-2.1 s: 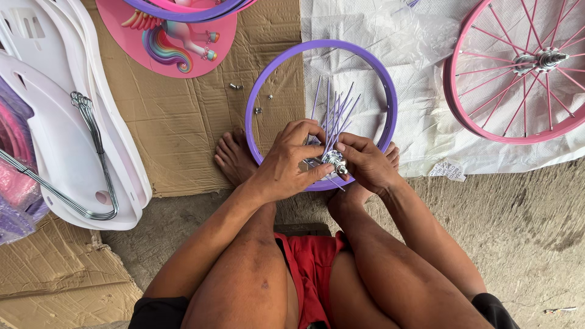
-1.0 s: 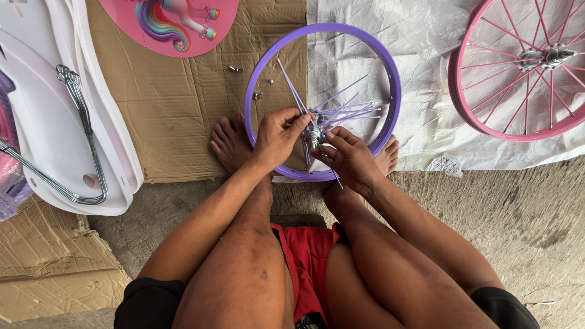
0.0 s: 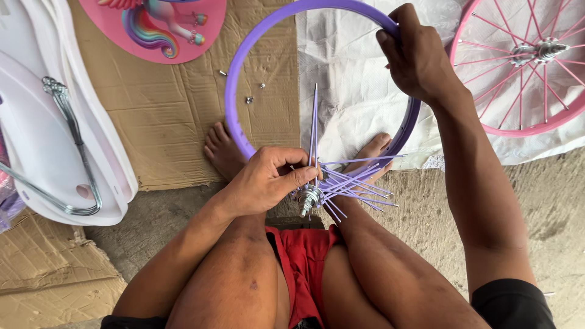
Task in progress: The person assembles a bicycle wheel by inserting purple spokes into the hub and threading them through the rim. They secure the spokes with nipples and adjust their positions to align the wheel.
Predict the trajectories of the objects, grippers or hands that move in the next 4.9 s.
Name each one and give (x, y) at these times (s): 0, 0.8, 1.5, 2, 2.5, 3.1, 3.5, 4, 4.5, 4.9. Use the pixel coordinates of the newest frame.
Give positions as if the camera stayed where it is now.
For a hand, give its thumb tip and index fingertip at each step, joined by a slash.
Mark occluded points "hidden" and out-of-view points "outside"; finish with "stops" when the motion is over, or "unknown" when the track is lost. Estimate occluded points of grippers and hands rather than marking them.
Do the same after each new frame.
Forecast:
purple wheel rim: (323, 90) (318, 139) (276, 111) (302, 94) (303, 95) (304, 124) (300, 123) (303, 124) stops
metal hub with purple spokes: (311, 193) (309, 177) (298, 153) (302, 142) (299, 128) (317, 139) (317, 144) (320, 142) (322, 137) (317, 133)
left hand: (315, 173)/(312, 178) (311, 157)/(308, 157) (298, 131)/(292, 135) (302, 120)/(299, 126) (301, 105)/(298, 113) (324, 115)/(322, 117) (327, 121)/(324, 121) (329, 117)/(326, 117) (321, 108)/(319, 118) (320, 103)/(317, 114)
right hand: (383, 35)/(393, 31) (374, 68)/(375, 76) (357, 154)/(357, 147) (369, 136)/(369, 140) (340, 26)/(354, 27) (387, 73)/(387, 64) (390, 75)/(388, 68) (392, 78)/(388, 71) (396, 82)/(395, 75) (397, 82)/(394, 74)

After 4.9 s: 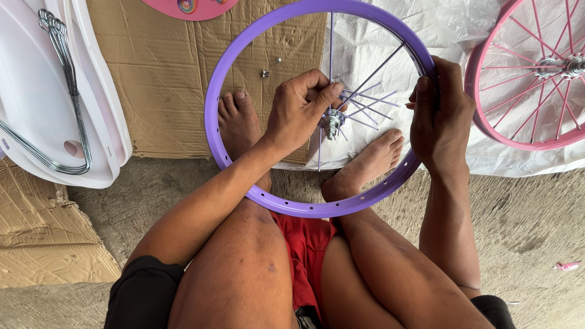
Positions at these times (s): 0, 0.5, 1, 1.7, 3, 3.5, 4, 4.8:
purple wheel rim: (321, 108) (321, 104) (292, 82) (224, 99) (245, 109) (249, 107) stops
metal hub with purple spokes: (332, 120) (340, 75) (291, 90) (255, 90) (310, 112) (314, 110) (319, 112) (321, 115)
small metal spoke nipple: (267, 73) (267, 73) hidden hidden (488, 80) (479, 77) (481, 86) (477, 88)
left hand: (340, 88)/(334, 99) (337, 29)/(357, 26) (274, 31)/(330, 72) (248, 41)/(284, 34) (331, 84)/(349, 64) (333, 81)/(348, 65) (340, 81)/(353, 65) (344, 85)/(356, 68)
right hand: (425, 76)/(422, 68) (443, 79)/(446, 61) (383, 115)/(395, 81) (351, 33)/(346, 19) (489, 74)/(498, 68) (471, 76)/(484, 70) (469, 81)/(472, 66) (479, 77)/(463, 74)

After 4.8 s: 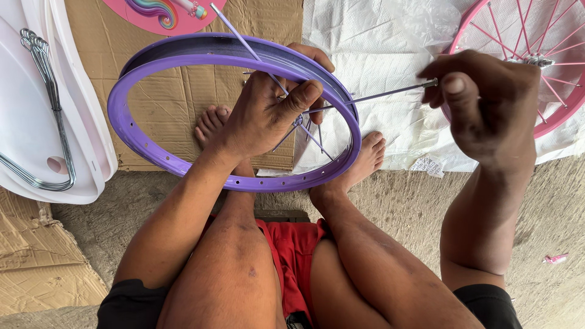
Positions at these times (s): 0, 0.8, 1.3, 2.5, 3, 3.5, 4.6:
purple wheel rim: (234, 113) (229, 115) (223, 115) (204, 116) (171, 119) (182, 120) (239, 108)
metal hub with purple spokes: (299, 118) (295, 120) (286, 118) (257, 111) (214, 117) (227, 118) (311, 127)
small metal spoke nipple: (432, 83) (418, 91) (411, 96) hidden (331, 52) (348, 57) (408, 179)
left hand: (317, 88)/(329, 73) (315, 92)/(328, 77) (307, 91)/(320, 76) (279, 86)/(293, 78) (213, 81)/(239, 71) (230, 83)/(248, 65) (385, 152)/(372, 141)
right hand: (441, 76)/(428, 75) (420, 89)/(426, 83) (422, 85)/(430, 85) (400, 84)/(416, 85) (268, 89)/(260, 71) (262, 90)/(255, 76) (401, 58)/(409, 45)

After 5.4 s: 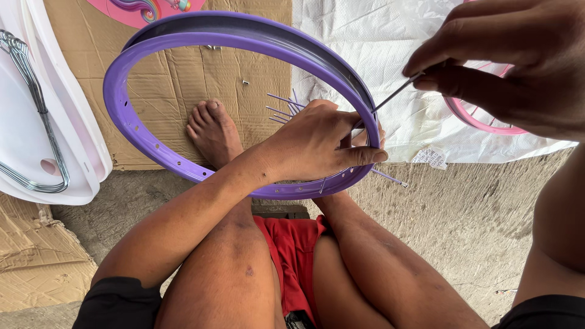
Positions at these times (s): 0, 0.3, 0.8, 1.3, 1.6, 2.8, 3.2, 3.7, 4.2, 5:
purple wheel rim: (240, 106) (246, 107) (245, 105) (251, 108) (252, 109) (266, 110) (271, 109) (276, 109) (270, 97) (282, 84)
metal hub with purple spokes: (306, 123) (306, 124) (303, 121) (304, 122) (305, 121) (307, 125) (309, 125) (312, 126) (311, 107) (311, 124)
small metal spoke nipple: (403, 184) (402, 188) (400, 186) (399, 189) (400, 188) (400, 193) (404, 193) (405, 198) hidden hidden
left hand: (384, 162)/(369, 145) (388, 164)/(364, 151) (387, 162)/(362, 151) (387, 170)/(362, 154) (391, 168)/(370, 152) (387, 173)/(368, 158) (390, 171)/(374, 156) (391, 175)/(376, 158) (378, 136)/(367, 108) (335, 90)/(336, 103)
right hand: (418, 83)/(413, 72) (421, 92)/(428, 91) (410, 84)/(414, 73) (412, 96)/(417, 87) (413, 101)/(412, 81) (405, 91)/(415, 87) (409, 93)/(416, 81) (419, 91)/(434, 87) (381, 113)/(378, 87) (400, 86)/(427, 34)

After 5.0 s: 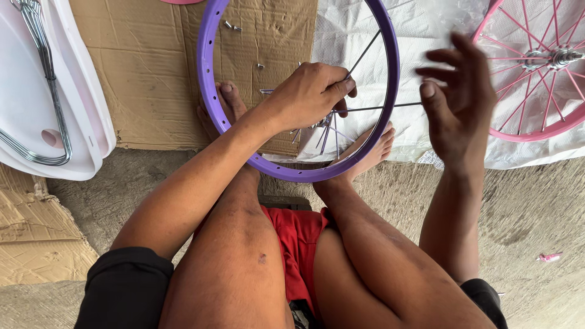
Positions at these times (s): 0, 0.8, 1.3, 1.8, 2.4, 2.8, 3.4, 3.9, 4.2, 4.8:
purple wheel rim: (298, 73) (277, 58) (289, 66) (299, 70) (308, 71) (312, 79) (308, 80) (298, 75) (297, 73) (333, 91)
metal hub with purple spokes: (324, 116) (338, 96) (329, 98) (337, 98) (347, 97) (345, 104) (340, 107) (320, 95) (315, 93) (343, 99)
left hand: (353, 83)/(351, 97) (351, 69)/(346, 72) (311, 108)/(328, 81) (323, 107)/(338, 85) (342, 112)/(350, 84) (344, 91)/(349, 84) (337, 73)/(333, 69) (325, 67)/(327, 56) (307, 51)/(327, 38) (272, 51)/(265, 55)
right hand: (424, 83)/(454, 33) (341, 110)/(348, 104) (341, 108)/(345, 103) (345, 113)/(348, 105) (359, 108)/(359, 98) (352, 119)/(351, 110) (346, 122)/(347, 112) (314, 95)/(316, 73) (313, 86)/(313, 78) (347, 90)/(344, 90)

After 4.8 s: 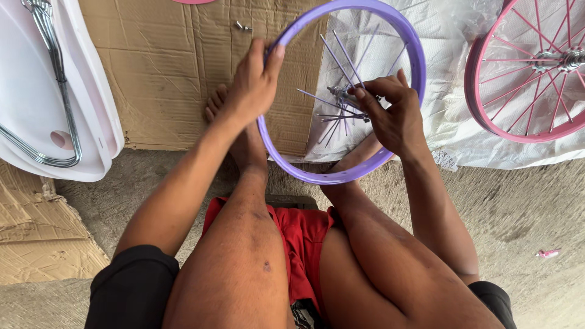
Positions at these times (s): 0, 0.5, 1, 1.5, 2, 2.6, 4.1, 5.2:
purple wheel rim: (341, 91) (342, 101) (339, 102) (339, 99) (334, 104) (347, 99) (341, 102) (339, 106)
metal hub with purple spokes: (352, 100) (335, 108) (338, 110) (339, 108) (336, 111) (352, 96) (342, 86) (335, 87)
left hand: (280, 50)/(272, 53) (298, 102)/(283, 91) (329, 104)/(325, 106) (298, 43)/(287, 25) (300, 45)/(291, 47) (305, 65)/(299, 48) (284, 69)/(280, 73) (272, 53)/(265, 75)
right hand: (356, 90)/(353, 90) (337, 98)/(331, 88) (338, 93)/(348, 88) (340, 95)/(348, 92) (336, 98)/(344, 96) (354, 94)/(359, 98) (341, 79)/(348, 78) (330, 82)/(338, 79)

